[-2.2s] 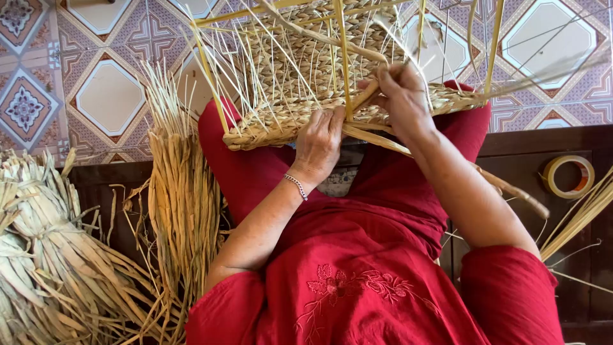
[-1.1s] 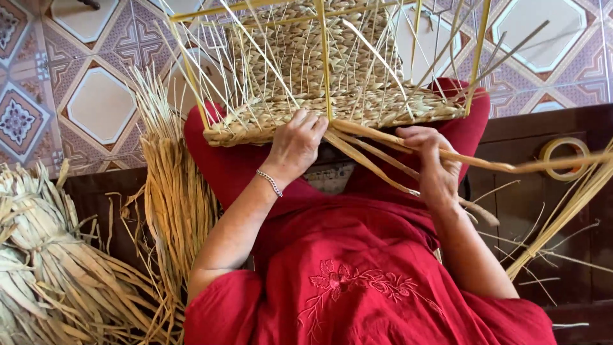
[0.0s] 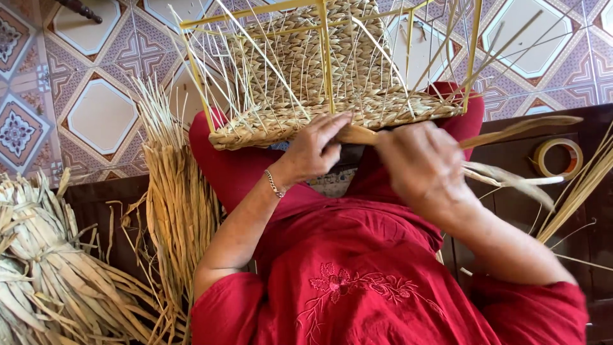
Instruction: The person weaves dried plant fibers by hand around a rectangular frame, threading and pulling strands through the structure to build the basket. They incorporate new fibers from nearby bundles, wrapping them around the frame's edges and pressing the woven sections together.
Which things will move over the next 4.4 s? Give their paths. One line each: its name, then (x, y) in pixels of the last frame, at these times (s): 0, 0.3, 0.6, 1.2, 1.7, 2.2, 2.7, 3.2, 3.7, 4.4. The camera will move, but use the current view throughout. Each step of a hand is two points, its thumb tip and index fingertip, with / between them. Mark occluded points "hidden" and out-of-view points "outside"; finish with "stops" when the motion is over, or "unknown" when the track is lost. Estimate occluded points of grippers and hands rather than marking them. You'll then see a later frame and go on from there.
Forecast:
left hand: (339, 140)/(351, 117) (357, 146)/(347, 127) (345, 128)/(342, 121) (347, 107)/(343, 101) (346, 117)/(362, 99) (352, 122)/(349, 118) (366, 116)/(367, 106) (361, 121)/(362, 121) (367, 103)/(358, 61) (369, 122)/(383, 108)
right hand: (388, 148)/(383, 140) (414, 119)/(413, 121) (405, 119)/(415, 124) (375, 135)/(376, 127) (370, 132)/(371, 120) (363, 114)/(359, 94) (375, 132)/(373, 126) (383, 109)/(387, 102) (387, 157)/(394, 130) (419, 143)/(425, 137)

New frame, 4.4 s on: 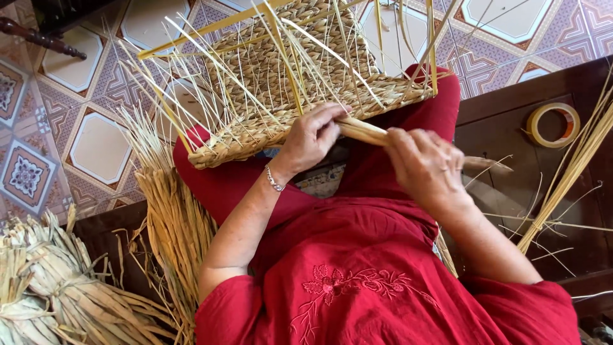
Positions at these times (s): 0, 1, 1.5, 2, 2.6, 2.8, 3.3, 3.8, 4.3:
woven basket with yellow rectangular frame: (292, 77) (288, 70) (288, 70) (290, 73) (288, 73) (289, 73) (293, 75) (293, 73) (281, 85)
left hand: (338, 126)/(349, 110) (340, 123)/(338, 113) (347, 89)/(348, 75) (351, 128)/(360, 103) (341, 120)/(343, 100) (345, 110)/(339, 99) (359, 122)/(364, 107) (364, 95)/(361, 94) (345, 108)/(342, 111)
right hand: (387, 142)/(393, 134) (354, 105)/(376, 110) (378, 135)/(375, 119) (400, 138)/(380, 127) (354, 121)/(357, 108) (364, 115)/(364, 109) (378, 104)/(387, 94) (396, 111)/(402, 108) (402, 114)/(412, 115)

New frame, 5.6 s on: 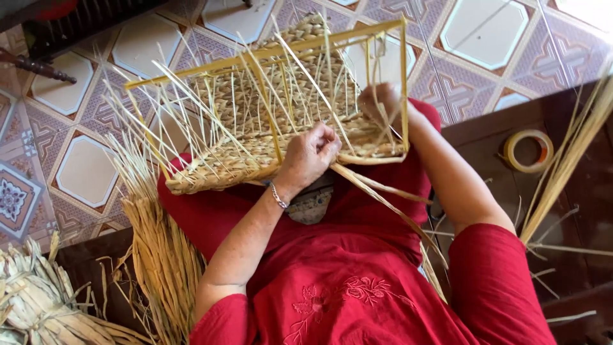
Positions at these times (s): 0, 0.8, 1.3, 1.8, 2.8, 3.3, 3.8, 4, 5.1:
woven basket with yellow rectangular frame: (278, 110) (278, 110) (270, 119) (250, 144) (246, 138) (283, 126) (292, 122) stops
long dried fiber strand: hidden hidden hidden hidden (193, 223) (338, 235) (546, 255) (471, 210) (410, 163)
thin dried fiber strand with pale tip: hidden hidden hidden hidden (186, 265) (252, 256) hidden hidden hidden
left hand: (338, 142)/(336, 141) (347, 131)/(343, 134) (348, 138)/(345, 129) (145, 222)/(140, 217) (194, 250)/(191, 246) (282, 237)/(272, 235) (347, 164)/(345, 141) (353, 161)/(349, 152) (354, 144)/(354, 138)
right hand: (362, 104)/(357, 102) (484, 141)/(481, 140) (346, 188)/(337, 167) (328, 183)/(323, 173) (311, 206)/(308, 203) (407, 190)/(395, 188) (560, 201)/(566, 194) (428, 188)/(432, 184) (385, 185)/(391, 180)

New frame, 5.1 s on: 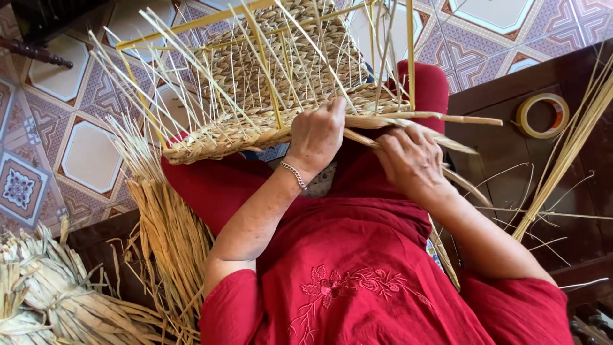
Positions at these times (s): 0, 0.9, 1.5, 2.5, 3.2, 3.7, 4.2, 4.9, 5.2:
long dried fiber strand: (402, 125) (454, 132) (443, 147) (465, 145) (414, 117) (437, 119) hidden hidden hidden
left hand: (344, 108)/(343, 101) (363, 137)/(368, 116) (363, 117)/(357, 113) (379, 148)/(388, 123) (367, 132)/(374, 120) (372, 135)/(365, 134) (382, 98)/(375, 65) (392, 146)/(407, 117) (400, 123)/(399, 111)
right hand: (376, 148)/(381, 142) (418, 124)/(425, 124) (379, 128)/(395, 129) (421, 146)/(414, 135) (413, 125)/(428, 109) (378, 116)/(408, 114) (410, 127)/(423, 120) (432, 141)/(429, 125) (447, 103)/(451, 100)

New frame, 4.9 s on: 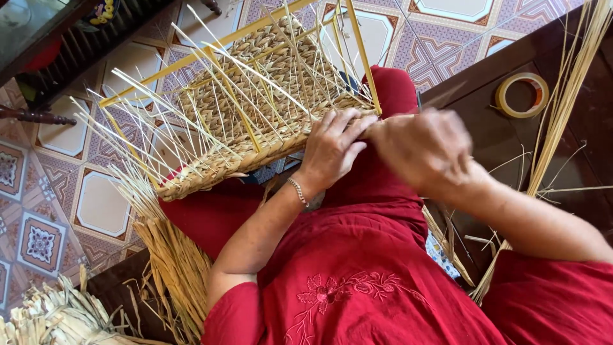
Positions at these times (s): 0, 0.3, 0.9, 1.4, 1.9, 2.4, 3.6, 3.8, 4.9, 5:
woven basket with yellow rectangular frame: (251, 103) (249, 103) (250, 102) (250, 101) (255, 104) (248, 100) (236, 106) (233, 102) (215, 109) (229, 119)
left hand: (366, 148)/(373, 119) (369, 125)/(364, 113) (358, 126)/(353, 125) (361, 101)/(354, 73) (373, 117)/(373, 87) (365, 96)/(356, 91) (365, 114)/(358, 113) (377, 97)/(361, 111) (153, 203)/(161, 205) (179, 206)/(178, 201)
right hand: (395, 140)/(387, 125) (410, 98)/(415, 94) (367, 116)/(386, 110) (399, 136)/(406, 124) (420, 69)/(420, 68) (366, 68)/(355, 64) (439, 53)/(429, 59) (468, 69)/(456, 70) (364, 110)/(350, 105) (368, 132)/(358, 124)

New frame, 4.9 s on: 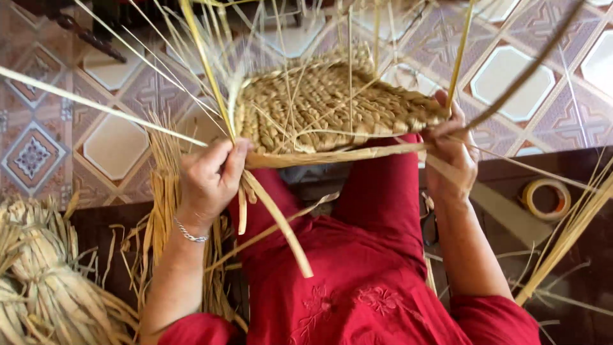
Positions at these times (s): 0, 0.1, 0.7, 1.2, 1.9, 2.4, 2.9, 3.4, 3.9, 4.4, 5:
woven basket with yellow rectangular frame: (330, 86) (330, 101) (308, 114) (306, 116) (309, 110) (314, 109) (316, 109) (320, 109) (326, 104) (307, 110) (300, 109)
left hand: (245, 140)/(244, 146) (249, 156)/(248, 152) (253, 154)/(238, 146) (268, 177)/(268, 164) (268, 176)/(268, 164) (277, 164)/(270, 157) (272, 163)/(263, 156) (271, 162)/(268, 157) (273, 165)/(266, 157) (271, 162)/(267, 149) (268, 165)/(258, 154)
right hand: (444, 143)/(437, 133) (438, 163)/(436, 152) (336, 209)/(331, 204) (292, 213)/(285, 209) (332, 158)/(320, 152) (312, 181)/(314, 171) (348, 168)/(334, 171) (468, 75)/(451, 79) (350, 103)/(351, 96) (327, 171)/(329, 169) (292, 149)/(288, 119)

